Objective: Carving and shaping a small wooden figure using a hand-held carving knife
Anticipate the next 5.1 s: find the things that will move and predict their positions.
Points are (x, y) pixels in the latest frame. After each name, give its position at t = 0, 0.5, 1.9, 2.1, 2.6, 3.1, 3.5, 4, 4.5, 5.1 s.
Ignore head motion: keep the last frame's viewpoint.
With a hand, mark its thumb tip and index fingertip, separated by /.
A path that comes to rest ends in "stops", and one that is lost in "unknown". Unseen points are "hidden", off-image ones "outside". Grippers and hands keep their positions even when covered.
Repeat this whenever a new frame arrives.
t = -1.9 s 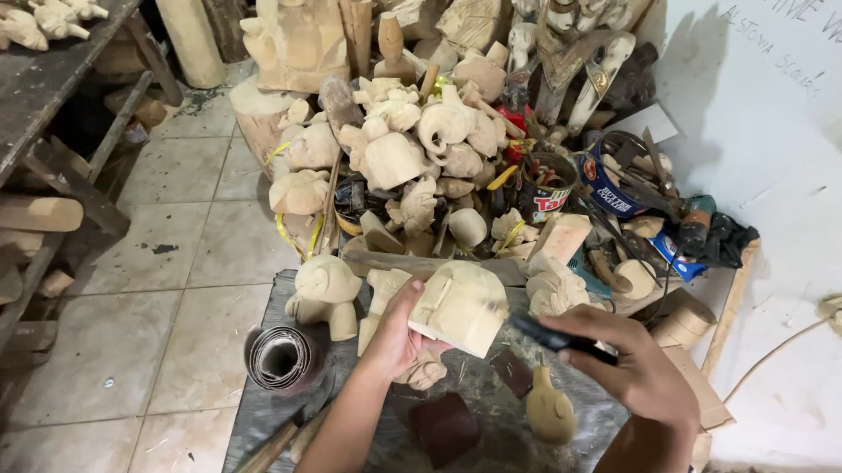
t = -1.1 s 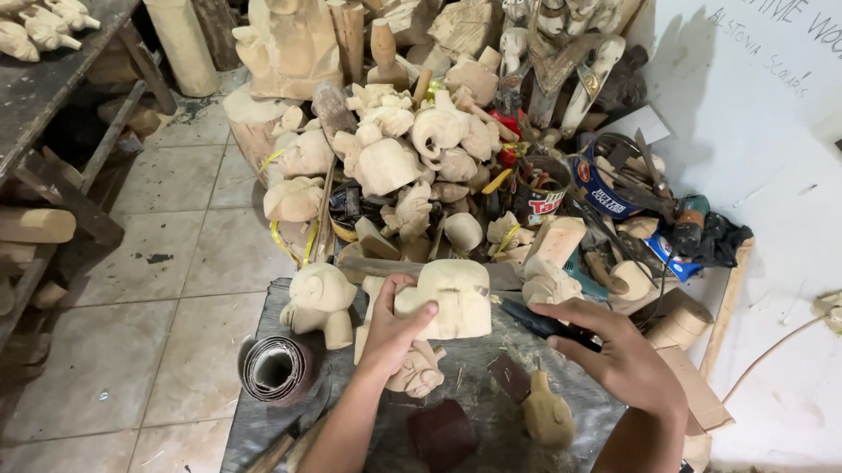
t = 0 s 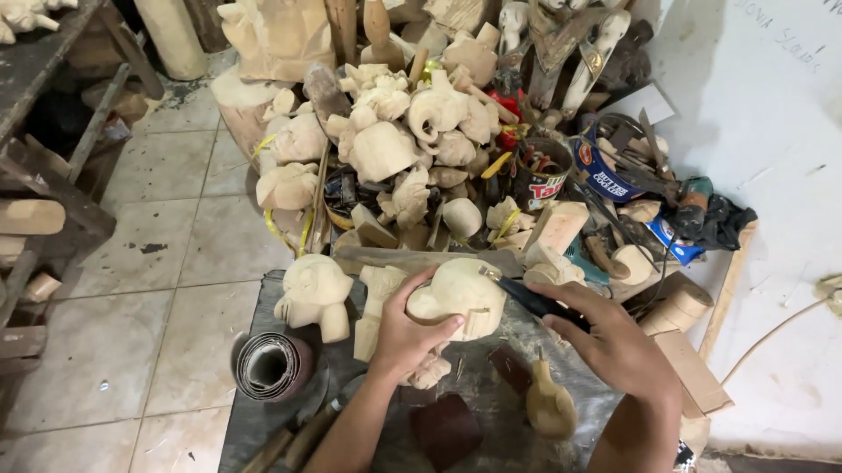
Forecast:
pale wooden elephant figure: (460, 298) (435, 285) (446, 296) stops
black-handled carving tool: (537, 302) (540, 295) (533, 314) (531, 314) (528, 318) stops
left hand: (463, 320)/(438, 270) (437, 309)/(411, 256) (446, 321)/(426, 264) stops
right hand: (546, 320)/(528, 285) (547, 313)/(531, 274) (543, 331)/(519, 293) (544, 332)/(518, 294) (539, 336)/(513, 300) (538, 340)/(510, 303) (541, 342)/(512, 307) (539, 343)/(511, 310) (540, 342)/(513, 307) (543, 342)/(517, 305)

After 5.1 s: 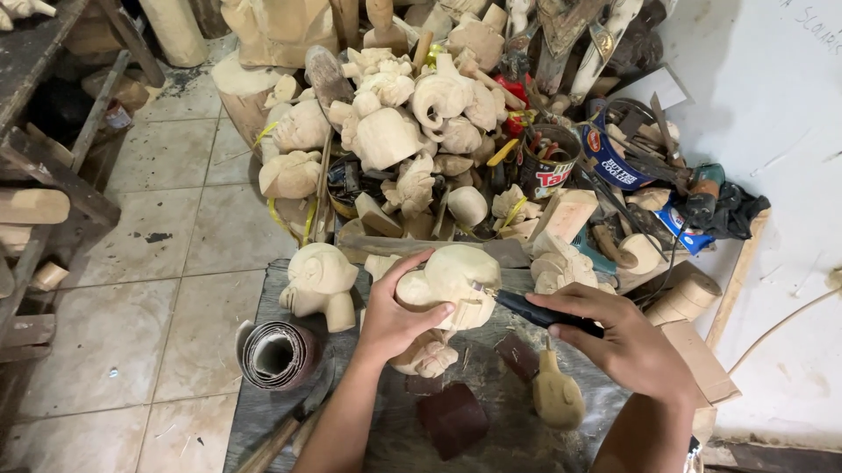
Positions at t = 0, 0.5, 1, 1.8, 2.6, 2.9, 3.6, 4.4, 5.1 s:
black-handled carving tool: (537, 313) (536, 312) (533, 312) (537, 312) (533, 312) (536, 313) (544, 303) (542, 307) (549, 295)
right hand: (552, 330)/(524, 293) (550, 330)/(524, 294) (549, 329)/(520, 293) (551, 330)/(524, 296) (548, 329)/(518, 295) (549, 329)/(521, 291) (555, 326)/(535, 284) (556, 328)/(532, 289) (560, 316)/(540, 276)

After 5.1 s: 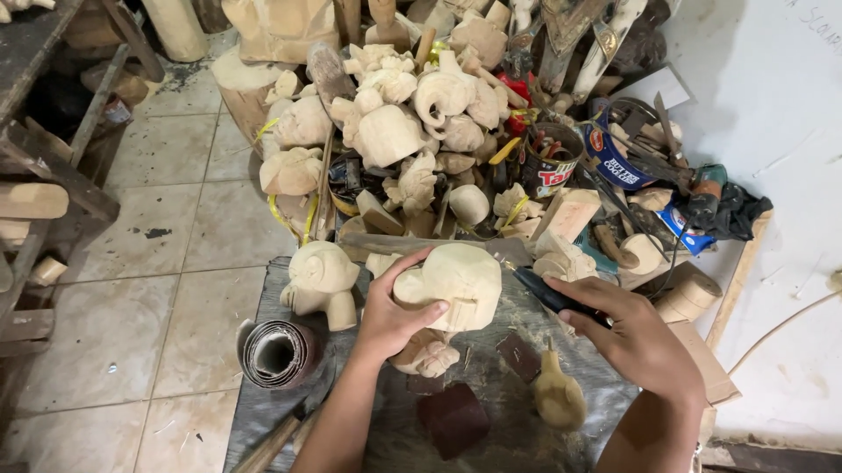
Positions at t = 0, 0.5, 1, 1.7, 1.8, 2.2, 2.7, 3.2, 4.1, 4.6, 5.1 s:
black-handled carving tool: (553, 296) (552, 297) (552, 296) (547, 302) (548, 302) (554, 299) (550, 303) (538, 312) (541, 313) (545, 298) (539, 313)
right hand: (563, 316)/(544, 276) (564, 320)/(544, 278) (564, 321)/(544, 278) (560, 324)/(537, 282) (561, 323)/(539, 281) (566, 321)/(546, 277) (563, 323)/(541, 280) (554, 335)/(528, 294) (557, 338)/(533, 295) (556, 322)/(536, 278) (554, 337)/(531, 293)

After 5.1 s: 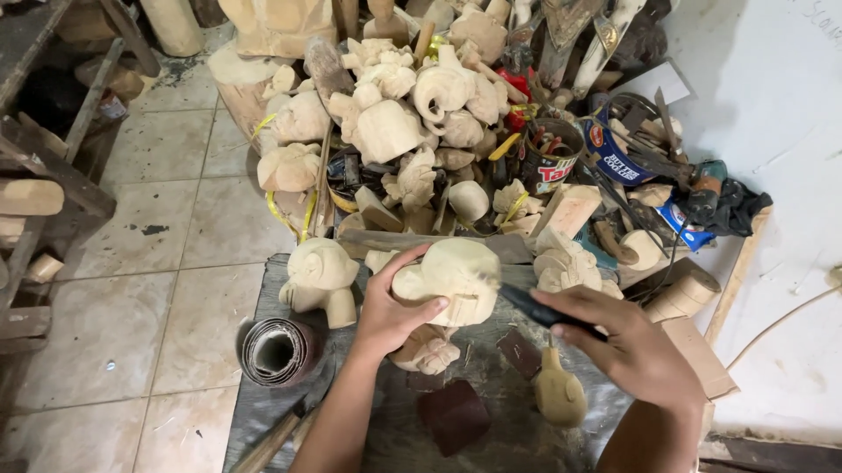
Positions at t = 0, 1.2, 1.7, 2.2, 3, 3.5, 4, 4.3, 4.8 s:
black-handled carving tool: (541, 310) (545, 296) (545, 306) (548, 296) (551, 299) (532, 313) (551, 297) (545, 305) (547, 296)
right hand: (556, 334)/(533, 290) (558, 320)/(538, 276) (562, 330)/(539, 285) (559, 319)/(540, 272) (564, 321)/(542, 276) (550, 338)/(525, 291) (562, 319)/(542, 275) stops

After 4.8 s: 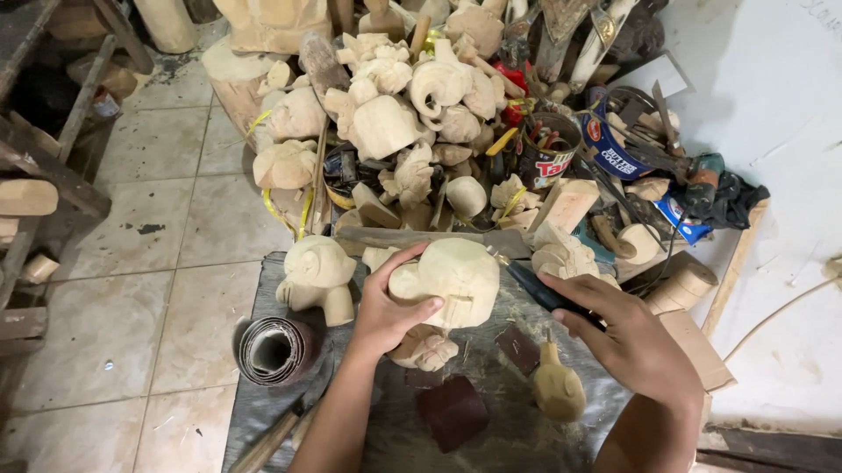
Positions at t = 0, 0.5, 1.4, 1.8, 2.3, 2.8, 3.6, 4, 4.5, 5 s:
black-handled carving tool: (545, 292) (544, 291) (528, 320) (531, 311) (545, 293) (530, 312) (542, 300) (538, 313) (542, 300) (535, 315)
left hand: (445, 300)/(430, 249) (446, 303)/(430, 248) (447, 303)/(429, 247) (449, 302)/(433, 248) (450, 306)/(435, 250) (449, 304)/(432, 248) (451, 309)/(435, 251) (455, 312)/(440, 254) (458, 315)/(442, 256) (461, 316)/(446, 258)
right hand: (558, 319)/(537, 271) (559, 317)/(537, 270) (547, 343)/(517, 298) (549, 337)/(524, 289) (558, 320)/(537, 270) (548, 338)/(522, 292) (556, 326)/(534, 278) (558, 338)/(530, 293) (556, 324)/(534, 280) (554, 337)/(525, 293)

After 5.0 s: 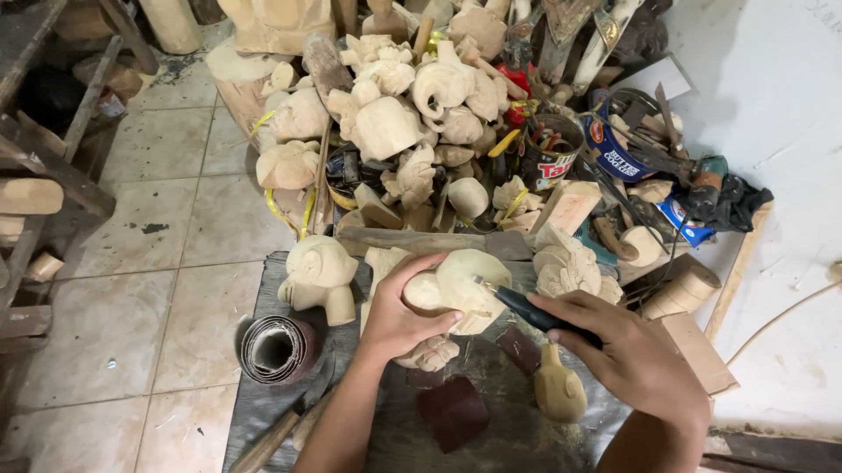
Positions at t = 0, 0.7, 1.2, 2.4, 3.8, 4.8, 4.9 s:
black-handled carving tool: (537, 314) (536, 305) (535, 305) (548, 307) stops
right hand: (555, 336)/(527, 292) (555, 332)/(532, 285) (553, 329)/(529, 284) (563, 334)/(539, 289) stops

